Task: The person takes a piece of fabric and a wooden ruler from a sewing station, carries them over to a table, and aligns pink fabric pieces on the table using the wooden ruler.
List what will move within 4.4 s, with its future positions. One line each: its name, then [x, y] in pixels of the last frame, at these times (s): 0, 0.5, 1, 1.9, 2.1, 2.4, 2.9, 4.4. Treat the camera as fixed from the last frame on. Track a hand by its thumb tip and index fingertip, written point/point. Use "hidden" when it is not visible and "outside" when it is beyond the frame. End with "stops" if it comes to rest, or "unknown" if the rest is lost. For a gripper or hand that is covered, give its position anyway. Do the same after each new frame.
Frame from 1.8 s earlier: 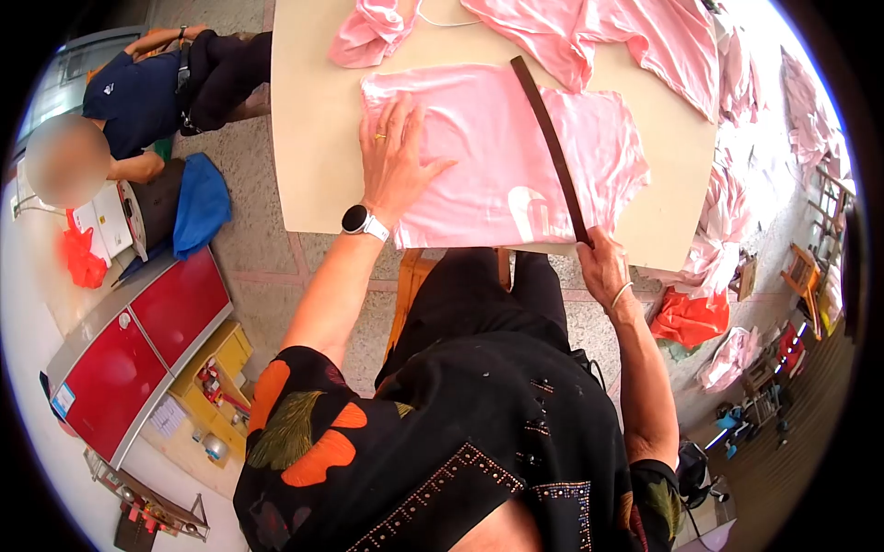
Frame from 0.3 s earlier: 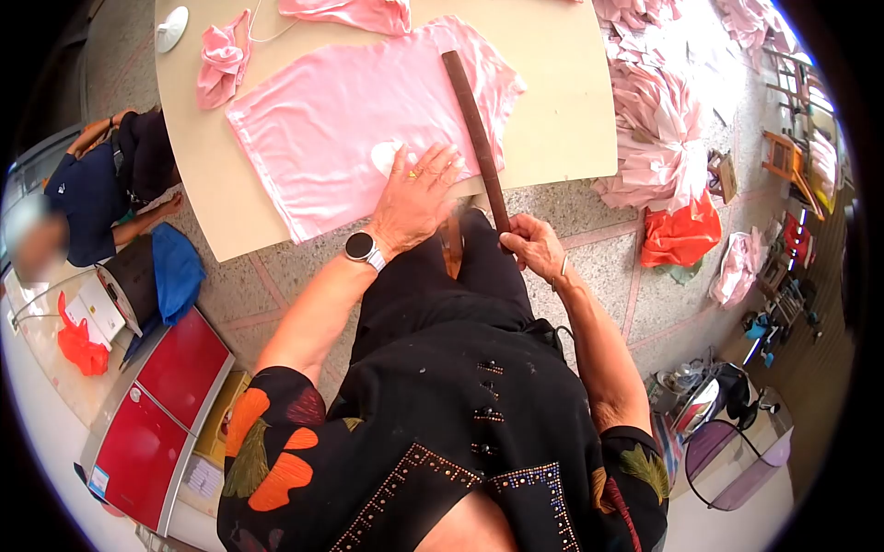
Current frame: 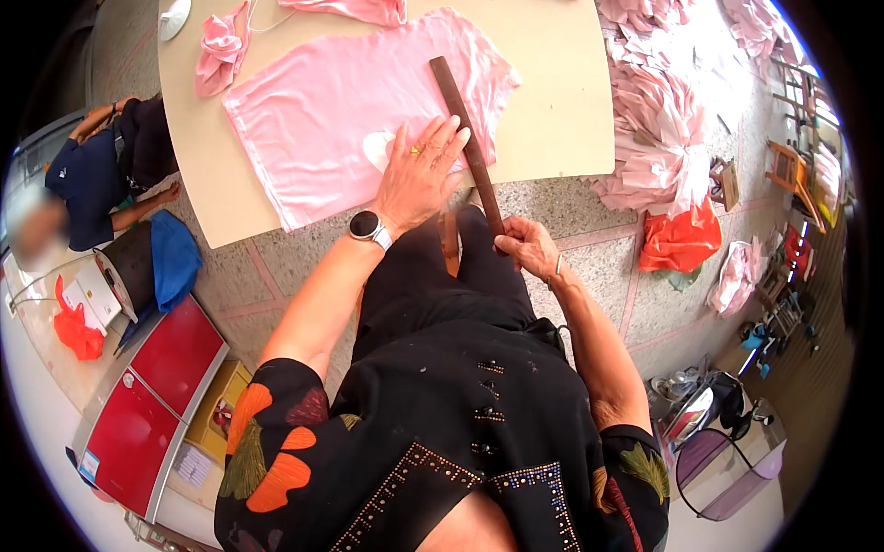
dark brown wooden ruler: [471, 146] [470, 147] [469, 145] [466, 145] [462, 145] [460, 144] hidden [454, 161]
small pale chalk stick: hidden hidden hidden hidden [444, 51] [423, 51] [423, 55] hidden
right hand: [497, 241]/[499, 241] [496, 241]/[498, 242] [495, 241]/[497, 241] [493, 80]/[492, 68] [442, 49]/[449, 47] [423, 50]/[428, 48] [430, 52]/[424, 48] [533, 213]/[530, 194]

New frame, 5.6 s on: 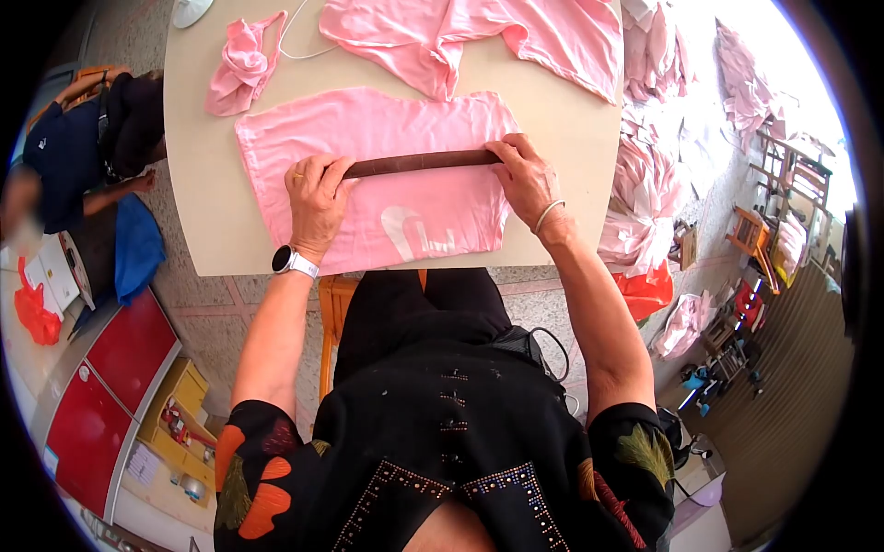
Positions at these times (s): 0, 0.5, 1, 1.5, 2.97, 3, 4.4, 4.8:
dark brown wooden ruler: [412, 161] [415, 157] [412, 155] [411, 156] [389, 157] stops
small pale chalk stick: hidden hidden hidden hidden [392, 141] [393, 141] [416, 140] [494, 138]
left hand: [354, 182]/[350, 160] [354, 176]/[349, 154] [356, 174]/[349, 153] [354, 171]/[348, 152] [411, 203]/[414, 163] stops
right hand: [496, 166]/[490, 146] [499, 166]/[497, 146] [500, 163]/[500, 143] [499, 161]/[496, 141] [400, 141]/[399, 141] [399, 142]/[399, 142] [427, 138]/[423, 135] [508, 138]/[500, 131]

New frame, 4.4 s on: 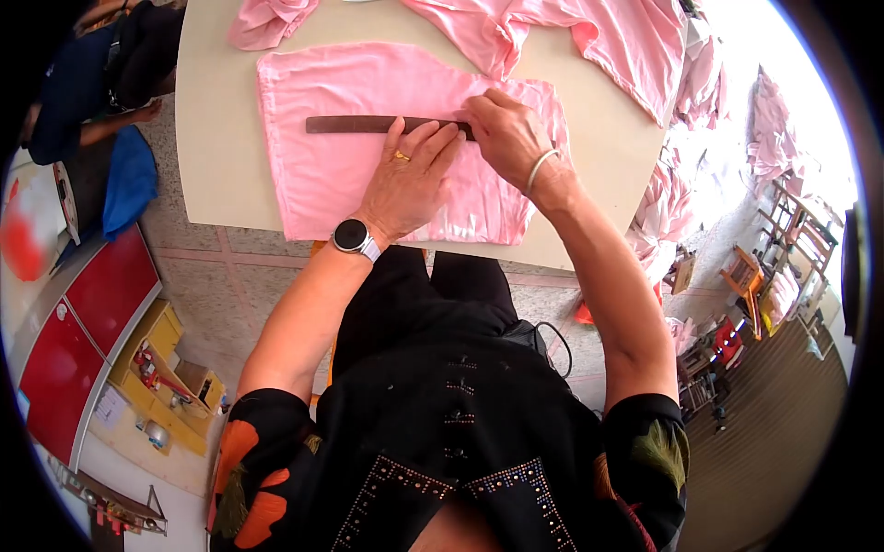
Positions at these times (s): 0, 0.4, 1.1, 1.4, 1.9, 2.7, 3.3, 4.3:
dark brown wooden ruler: [431, 127] [431, 129] [443, 139] [445, 188] [470, 194] [512, 194] stops
small pale chalk stick: [461, 115] [545, 132] [600, 276] [533, 313] hidden hidden hidden hidden
left hand: [442, 181]/[462, 136] [444, 182]/[462, 136] [422, 141]/[435, 125] [422, 180]/[443, 179] [467, 194]/[477, 205] [496, 189]/[527, 168] [502, 197]/[527, 155] [509, 203]/[528, 153]
right hand: [475, 115]/[471, 111] [559, 136]/[553, 127] [614, 270]/[608, 260] [541, 294]/[542, 285] [489, 289]/[493, 280] [500, 275]/[494, 275] stops

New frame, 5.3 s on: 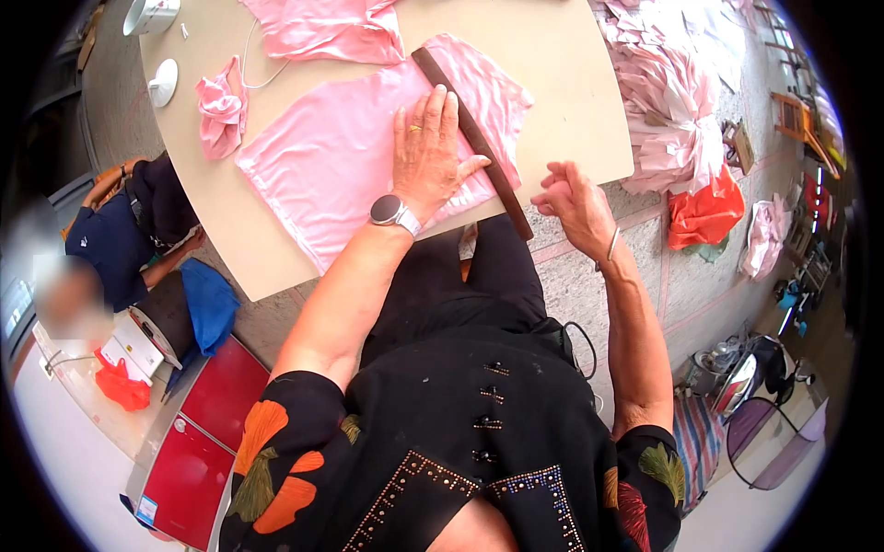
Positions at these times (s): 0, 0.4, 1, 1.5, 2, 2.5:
right hand: [555, 186]/[549, 169] [483, 105]/[491, 103] [463, 74]/[468, 80] [487, 120]/[496, 128] [499, 142]/[508, 152] [513, 172]/[524, 177]

